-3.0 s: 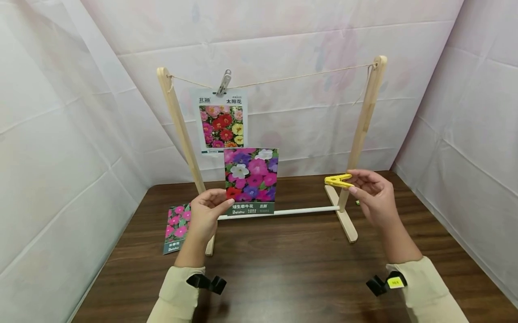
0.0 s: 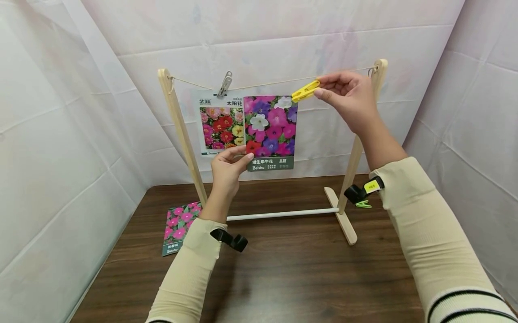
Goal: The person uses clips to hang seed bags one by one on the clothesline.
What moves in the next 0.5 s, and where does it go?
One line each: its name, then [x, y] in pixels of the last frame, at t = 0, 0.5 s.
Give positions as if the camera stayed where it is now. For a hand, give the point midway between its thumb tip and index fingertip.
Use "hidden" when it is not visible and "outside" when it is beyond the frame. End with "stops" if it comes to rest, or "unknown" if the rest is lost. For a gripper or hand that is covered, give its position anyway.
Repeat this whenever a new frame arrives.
yellow clothespin: [306, 91] [294, 75]
right hand: [309, 86] [297, 68]

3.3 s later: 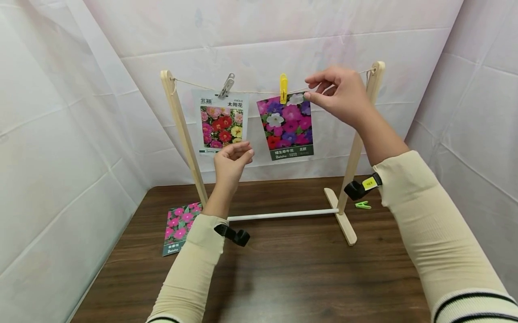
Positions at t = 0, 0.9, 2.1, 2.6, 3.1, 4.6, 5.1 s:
left hand: [244, 146] [240, 153] [225, 178] [214, 184] [197, 195] [161, 222] [157, 228]
right hand: [299, 87] [309, 120] [326, 165] [333, 174] [344, 182] [371, 199] [371, 206]

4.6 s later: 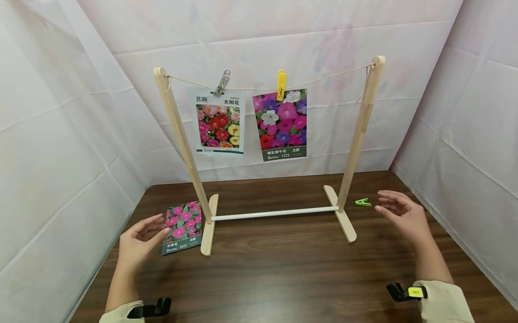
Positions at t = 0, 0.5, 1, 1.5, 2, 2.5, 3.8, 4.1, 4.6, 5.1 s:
left hand: [157, 224] [153, 230] [155, 235] [157, 241] [156, 241] [157, 243] [159, 245] [160, 242] [156, 240] [154, 239]
right hand: [373, 201] [374, 207] [374, 207] [364, 206] [362, 206] [361, 209] [359, 210] [362, 208] [365, 208] [367, 205]

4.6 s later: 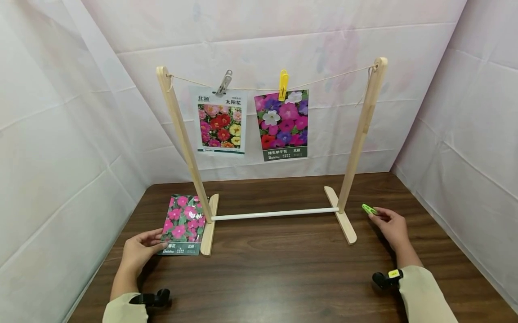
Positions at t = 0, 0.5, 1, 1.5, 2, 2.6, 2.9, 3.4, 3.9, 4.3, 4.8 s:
pink periwinkle seed bag: [182, 223] [180, 221] [171, 219] [162, 217] [159, 211] [171, 207] [183, 207] [204, 206] [219, 205] [230, 202] [246, 200]
green clothespin: [370, 210] [370, 207] [375, 203] [374, 201] [372, 200] [367, 199] [364, 198] [358, 198] [351, 202] [348, 201] [349, 198]
left hand: [156, 238] [154, 237] [145, 237] [136, 237] [135, 234] [147, 230] [158, 228] [177, 224] [191, 222] [203, 219] [216, 214]
right hand: [367, 212] [369, 209] [374, 206] [374, 204] [371, 202] [367, 201] [364, 200] [358, 200] [352, 204] [349, 203] [350, 198]

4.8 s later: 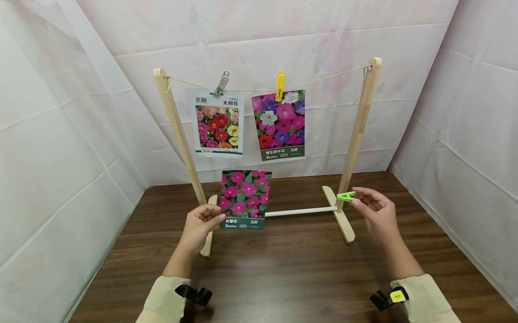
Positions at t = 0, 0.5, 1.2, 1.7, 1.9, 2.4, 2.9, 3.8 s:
pink periwinkle seed bag: [244, 199] [262, 193] [284, 179] [297, 171] [302, 165] [317, 149] [322, 133] [331, 118]
green clothespin: [346, 196] [352, 187] [359, 175] [366, 159] [370, 148] [372, 121] [369, 95] [353, 69]
left hand: [216, 214] [233, 207] [253, 193] [266, 185] [270, 181] [284, 167] [291, 151] [304, 141]
right hand: [347, 196] [354, 187] [361, 173] [368, 158] [372, 147] [375, 120] [372, 93] [356, 64]

